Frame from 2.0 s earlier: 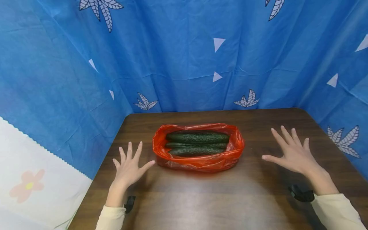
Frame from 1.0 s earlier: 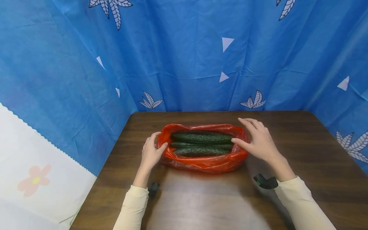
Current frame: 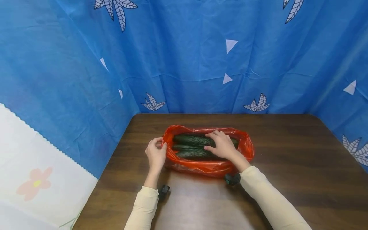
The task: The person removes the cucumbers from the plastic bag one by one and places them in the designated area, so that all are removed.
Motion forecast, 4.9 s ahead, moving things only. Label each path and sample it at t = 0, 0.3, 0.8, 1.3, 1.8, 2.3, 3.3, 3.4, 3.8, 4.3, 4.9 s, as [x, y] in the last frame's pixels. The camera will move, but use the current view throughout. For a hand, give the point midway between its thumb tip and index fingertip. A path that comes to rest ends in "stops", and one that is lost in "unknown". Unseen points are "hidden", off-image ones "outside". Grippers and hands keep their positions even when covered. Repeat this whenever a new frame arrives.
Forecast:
dark green cucumber: [205, 141] [205, 141] [206, 141] [205, 142] [204, 140] [202, 135] [265, 120] [272, 121] [289, 126] [291, 137] [284, 145]
right hand: [205, 142] [205, 144] [204, 144] [204, 144] [204, 142] [201, 137] [265, 121] [272, 122] [291, 126] [290, 138] [279, 146]

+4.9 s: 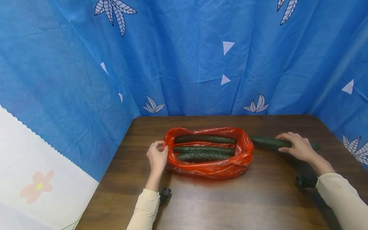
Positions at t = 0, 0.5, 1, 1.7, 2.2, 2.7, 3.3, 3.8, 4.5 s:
dark green cucumber: [283, 144] [281, 147] [281, 150] stops
right hand: [279, 145] [277, 147] [276, 150] [255, 127] [223, 129] [203, 144] [201, 155] stops

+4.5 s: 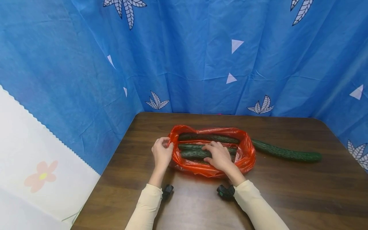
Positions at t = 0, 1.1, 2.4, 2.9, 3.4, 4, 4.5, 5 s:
dark green cucumber: [208, 155] [207, 155] [211, 144] [208, 140] [206, 133] [221, 122] [264, 123] [305, 134]
right hand: [202, 156] [202, 155] [213, 143] [208, 140] [204, 132] [219, 122] [260, 123] [301, 135]

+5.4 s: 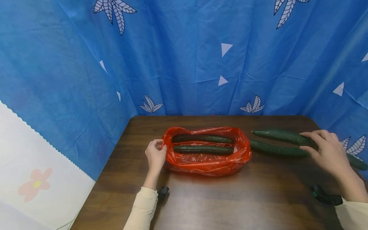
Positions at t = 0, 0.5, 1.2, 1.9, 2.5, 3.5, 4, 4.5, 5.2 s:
dark green cucumber: [308, 141] [299, 153] [289, 159] [287, 158] [287, 164] stops
right hand: [305, 142] [296, 153] [284, 159] [282, 158] [256, 124] [197, 142] [196, 150] stops

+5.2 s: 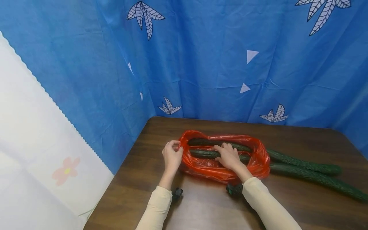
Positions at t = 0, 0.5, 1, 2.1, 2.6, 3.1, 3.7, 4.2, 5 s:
dark green cucumber: [219, 155] [218, 149] [219, 143] [217, 131] [241, 129] [284, 137] [327, 162] [331, 183] [324, 191]
right hand: [214, 155] [216, 150] [214, 144] [211, 130] [235, 129] [275, 139] [314, 162] [317, 183] [312, 192]

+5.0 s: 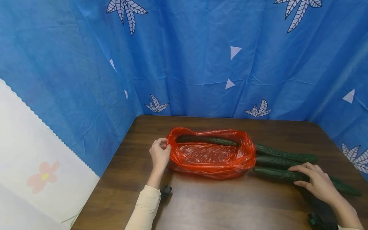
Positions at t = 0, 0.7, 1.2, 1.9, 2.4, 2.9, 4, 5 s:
right hand: [294, 180] [289, 179] [291, 176] [264, 144] [215, 143] [203, 156] [201, 164] [201, 168]

